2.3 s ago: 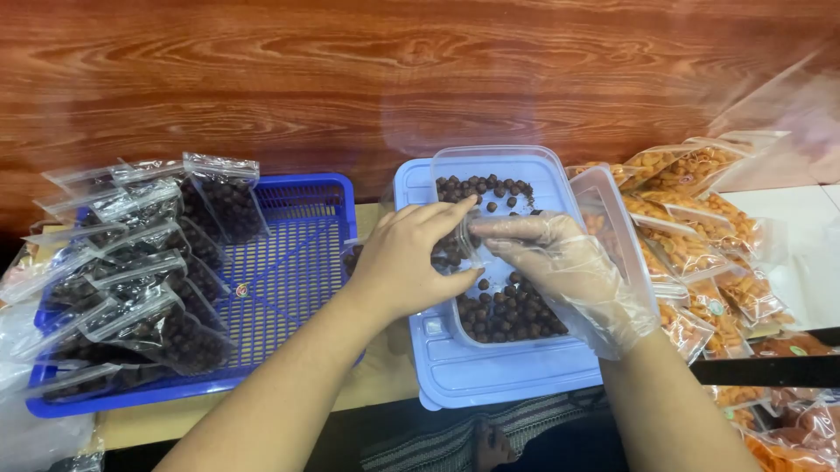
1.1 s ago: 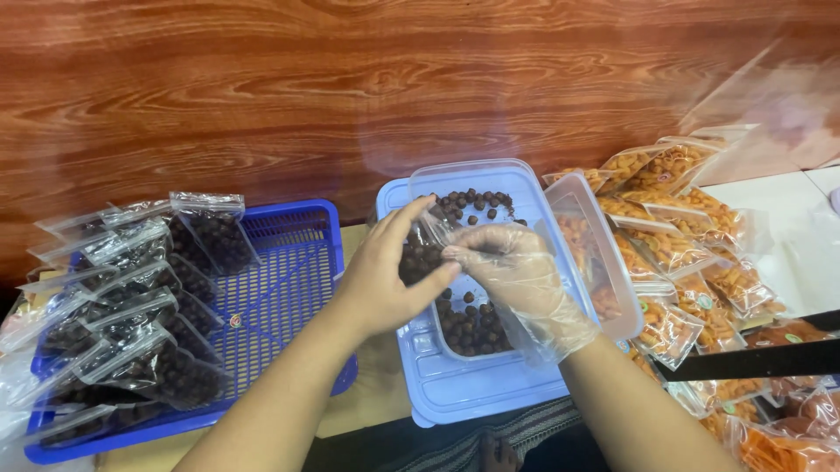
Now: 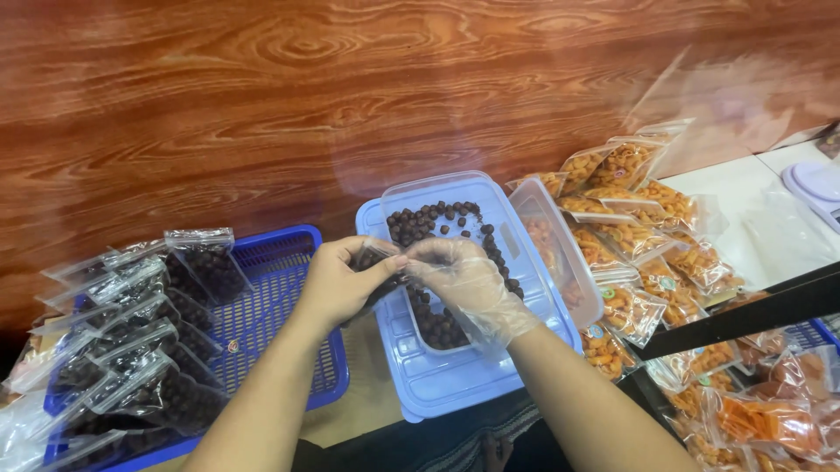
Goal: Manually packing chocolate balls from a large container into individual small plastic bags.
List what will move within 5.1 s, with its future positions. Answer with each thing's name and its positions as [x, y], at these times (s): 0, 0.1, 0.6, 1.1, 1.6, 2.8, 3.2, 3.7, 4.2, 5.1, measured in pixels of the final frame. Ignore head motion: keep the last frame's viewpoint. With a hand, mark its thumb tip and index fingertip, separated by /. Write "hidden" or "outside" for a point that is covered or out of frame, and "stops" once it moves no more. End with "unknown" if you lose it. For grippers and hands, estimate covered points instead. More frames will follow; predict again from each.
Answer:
clear zip bag of chocolate balls: [377, 273] [377, 274] [382, 288] [371, 291] [383, 288] [386, 280] [386, 278] [384, 278] [365, 281] [304, 267]
left hand: [403, 256]/[400, 246] [405, 259]/[401, 247] [406, 261]/[403, 254] [386, 244]/[393, 245] [396, 251]/[403, 247] [396, 257]/[397, 253] [394, 255]/[397, 253] [399, 257]/[397, 255] [354, 245]/[365, 256] [265, 334]/[230, 299]
right hand: [398, 265]/[397, 255] [400, 271]/[398, 260] [403, 275]/[402, 263] [388, 268]/[383, 258] [388, 274]/[385, 260] [404, 262]/[399, 254] [407, 266]/[401, 256] [398, 273]/[395, 258] [379, 267]/[383, 242] [277, 268]/[272, 265]

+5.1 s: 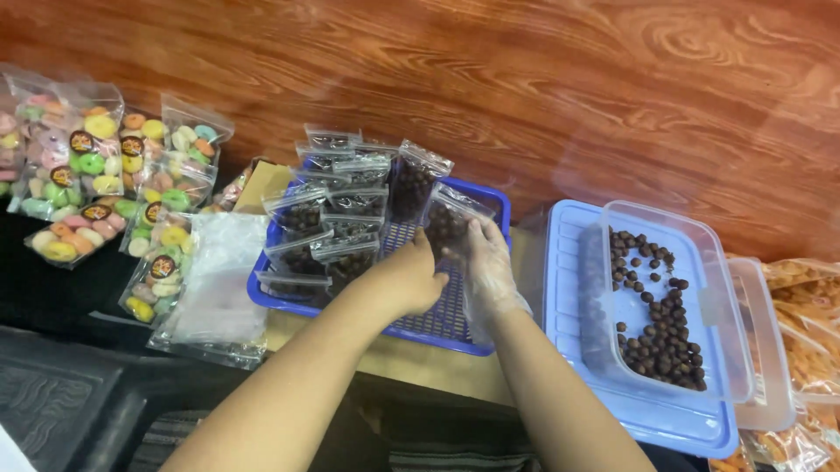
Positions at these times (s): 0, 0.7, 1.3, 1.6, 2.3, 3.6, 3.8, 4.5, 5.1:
clear zip bag of chocolate balls: [450, 226] [407, 216] [378, 217] stops
clear zip bag: hidden hidden hidden hidden hidden [691, 208] [696, 213] [675, 252] [620, 256]
left hand: [444, 277]/[413, 233] [419, 299]/[399, 240] [427, 271]/[430, 255] [490, 264]/[493, 247] [552, 273]/[550, 253] [615, 288]/[648, 268] [663, 302]/[669, 218] [706, 288]/[723, 219] [703, 307]/[759, 284]
right hand: [470, 220]/[460, 215] [405, 203]/[418, 196] [449, 207]/[456, 183] [558, 228]/[556, 206] [691, 251]/[680, 241] [661, 235]/[651, 218] [662, 247]/[646, 230] [744, 271]/[739, 249] [669, 292]/[667, 280]

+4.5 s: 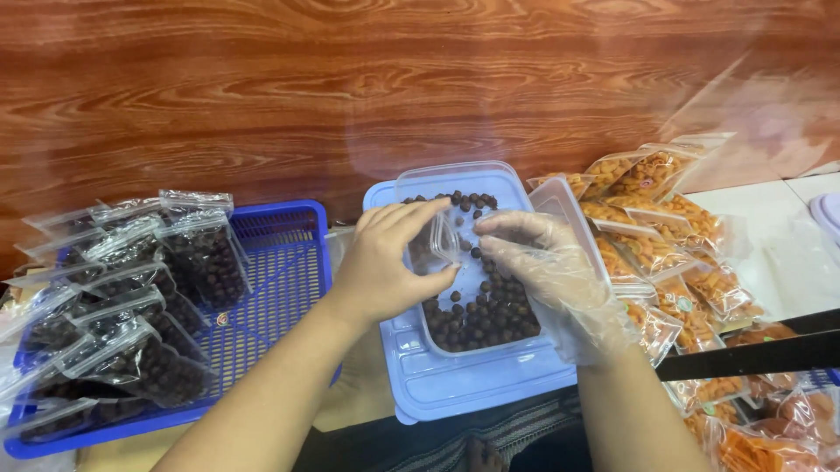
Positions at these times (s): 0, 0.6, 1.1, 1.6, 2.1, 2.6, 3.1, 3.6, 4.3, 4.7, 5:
clear zip bag: [417, 243] [373, 258] [436, 237] [420, 246] [425, 242] [429, 245] [439, 254] [441, 243] [443, 241] [437, 236] [437, 231]
left hand: [457, 271]/[448, 201] [456, 291]/[483, 259] [410, 282]/[423, 188] [383, 273]/[397, 203] [393, 263]/[392, 205] [385, 290]/[386, 197] [388, 297]/[398, 221] [397, 274]/[393, 212] [400, 255]/[398, 203] [391, 224]/[389, 198] [383, 222]/[385, 190]
right hand: [473, 248]/[471, 226] [437, 280]/[430, 269] [462, 259]/[448, 217] [468, 278]/[437, 238] [460, 260]/[440, 224] [474, 268]/[446, 227] [485, 268]/[462, 232] [491, 260]/[469, 218] [490, 231]/[476, 232] [461, 250]/[445, 216] [470, 256]/[457, 204]

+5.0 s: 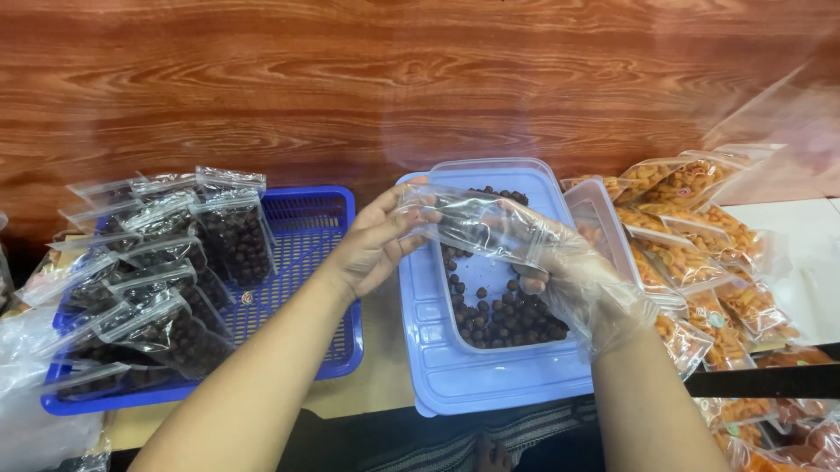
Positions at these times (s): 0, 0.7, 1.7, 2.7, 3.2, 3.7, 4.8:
clear zip bag: [475, 224] [465, 227] [440, 232] [433, 243] [436, 243] [441, 245] [466, 245]
left hand: [421, 210]/[424, 179] [408, 200]/[416, 183] [473, 261]/[467, 200] [465, 272]/[456, 215] [465, 276]/[458, 214] [475, 283]/[466, 220] [516, 279]/[498, 205]
right hand: [507, 251]/[496, 198] [494, 258]/[483, 205] [504, 246]/[496, 204] [488, 304]/[481, 297] [472, 315]/[464, 301] [462, 300]/[457, 284] [511, 240]/[507, 210]

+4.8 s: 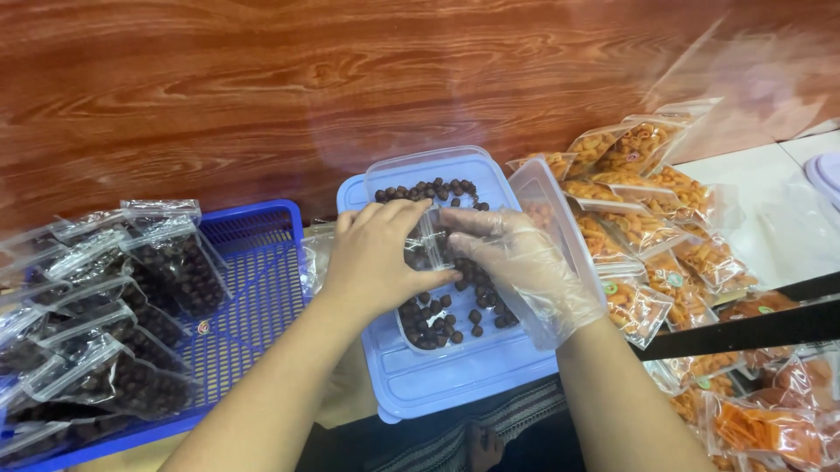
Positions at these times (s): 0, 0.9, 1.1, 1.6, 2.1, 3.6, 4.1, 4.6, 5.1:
clear zip bag: [400, 248] [395, 223] [401, 232] [399, 244] [406, 242] [388, 226] [397, 235] [400, 239] [389, 231]
left hand: [453, 275]/[429, 201] [444, 244]/[402, 161] [448, 261]/[414, 170] [444, 276]/[430, 195] [442, 272]/[429, 196] [425, 247]/[411, 177] [432, 261]/[421, 188] [450, 264]/[421, 192] [438, 249]/[410, 192]
right hand: [443, 236]/[438, 206] [460, 280]/[450, 237] [461, 276]/[447, 247] [450, 265]/[440, 247] [437, 247]/[437, 213] [441, 255]/[428, 224] [450, 273]/[448, 262] [431, 226]/[446, 197] [439, 230]/[424, 196]

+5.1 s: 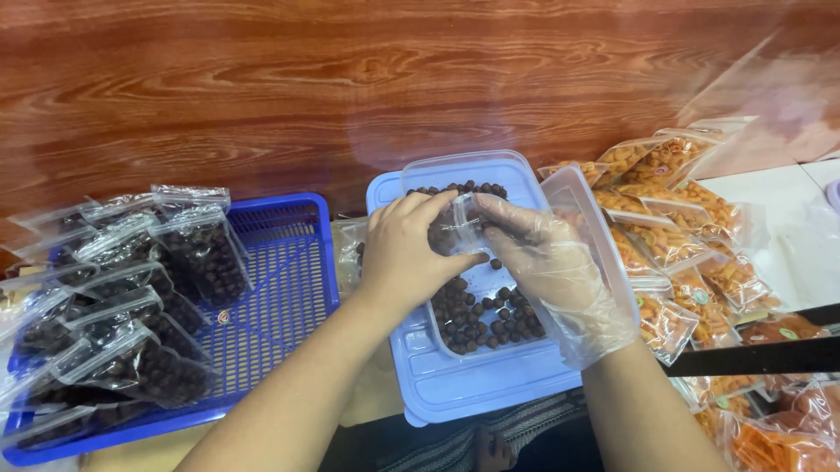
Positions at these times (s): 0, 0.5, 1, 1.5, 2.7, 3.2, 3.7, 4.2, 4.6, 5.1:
clear zip bag: [430, 232] [423, 238] [425, 238] [428, 245] [432, 253] [436, 245] [438, 246] [420, 253] [429, 248] [433, 253]
left hand: [480, 253]/[454, 193] [472, 267]/[445, 194] [472, 269]/[440, 190] [477, 279]/[449, 200] [472, 282]/[460, 215] [472, 282]/[457, 204] [475, 288]/[457, 208] [467, 290]/[444, 215] [474, 286]/[449, 210] [478, 292]/[458, 209]
right hand: [482, 234]/[469, 198] [467, 229]/[473, 189] [463, 291]/[464, 281] [482, 276]/[477, 253] [490, 254]/[486, 232] [496, 309]/[493, 283] [485, 302]/[477, 290] [481, 238]/[485, 215] [467, 250]/[478, 217] [460, 256]/[461, 224]

